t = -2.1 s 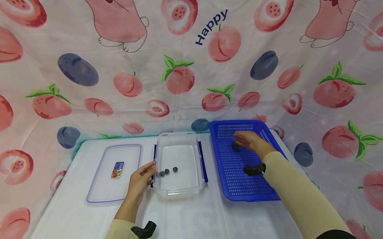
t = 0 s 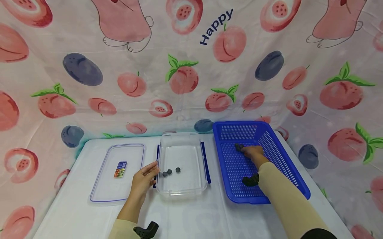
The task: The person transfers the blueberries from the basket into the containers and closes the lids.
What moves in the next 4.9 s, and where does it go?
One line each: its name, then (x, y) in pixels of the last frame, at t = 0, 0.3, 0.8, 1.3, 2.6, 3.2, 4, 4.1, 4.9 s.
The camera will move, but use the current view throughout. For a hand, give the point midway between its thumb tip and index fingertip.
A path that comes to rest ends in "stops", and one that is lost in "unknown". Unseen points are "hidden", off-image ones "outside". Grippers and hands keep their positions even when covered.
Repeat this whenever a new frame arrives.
blueberry: (242, 151) (244, 151) (244, 151) (240, 150) (229, 161) (222, 164) (214, 161) (212, 161) (204, 162)
right hand: (247, 150) (247, 149) (245, 148) (240, 147) (230, 157) (224, 161) (215, 159) (213, 159) (206, 159)

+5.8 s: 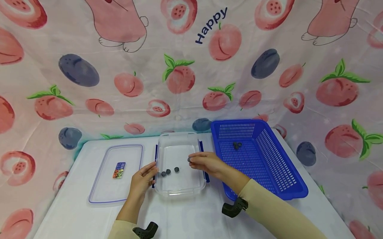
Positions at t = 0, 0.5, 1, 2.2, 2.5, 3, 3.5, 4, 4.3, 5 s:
blueberry: (189, 160) (183, 162) (180, 160) (175, 164) (167, 148) stops
right hand: (191, 159) (184, 161) (179, 159) (180, 163) (178, 160) (195, 136) (231, 128) (239, 138) (240, 141) (240, 142)

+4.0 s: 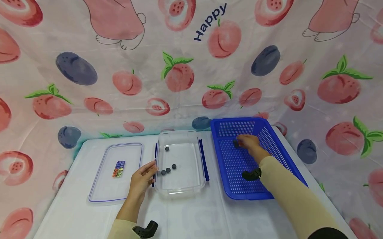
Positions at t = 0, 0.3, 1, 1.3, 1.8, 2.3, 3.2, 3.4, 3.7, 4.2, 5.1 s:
blueberry: (240, 143) (240, 143) (240, 143) (240, 142) (239, 142) (239, 143) (239, 142) (239, 142) (237, 139) (231, 139) (214, 149)
right hand: (239, 137) (240, 139) (240, 140) (240, 141) (240, 142) (240, 142) (241, 139) (241, 137) (239, 134) (231, 134) (216, 146)

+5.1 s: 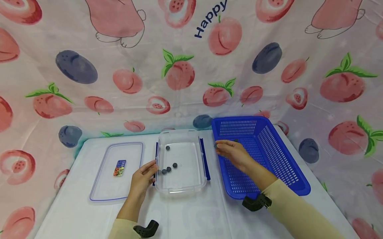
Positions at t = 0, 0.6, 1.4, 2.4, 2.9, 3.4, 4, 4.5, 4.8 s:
blueberry: (216, 146) (210, 150) (202, 151) (189, 153) (185, 159) (182, 161) (180, 161) stops
right hand: (217, 144) (212, 148) (204, 149) (192, 151) (187, 155) (183, 157) (180, 157) stops

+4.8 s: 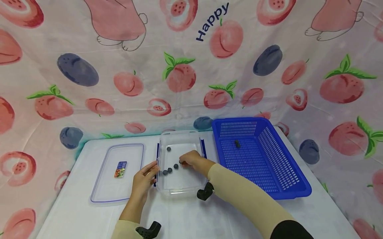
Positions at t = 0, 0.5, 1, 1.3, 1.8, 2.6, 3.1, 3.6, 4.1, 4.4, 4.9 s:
blueberry: (180, 162) (181, 161) (167, 154) stops
right hand: (181, 160) (181, 160) (181, 157) (183, 142) (223, 122) (241, 143) (240, 146) (239, 146) (239, 146) (242, 145) (241, 143)

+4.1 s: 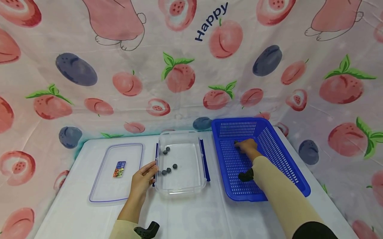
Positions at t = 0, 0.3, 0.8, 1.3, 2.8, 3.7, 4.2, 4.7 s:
blueberry: (238, 146) (238, 146) (240, 145) (236, 146) (219, 150) (210, 152) (198, 154) (189, 157)
right hand: (238, 146) (241, 144) (240, 142) (235, 143) (219, 150) (211, 152) (199, 154) (190, 156)

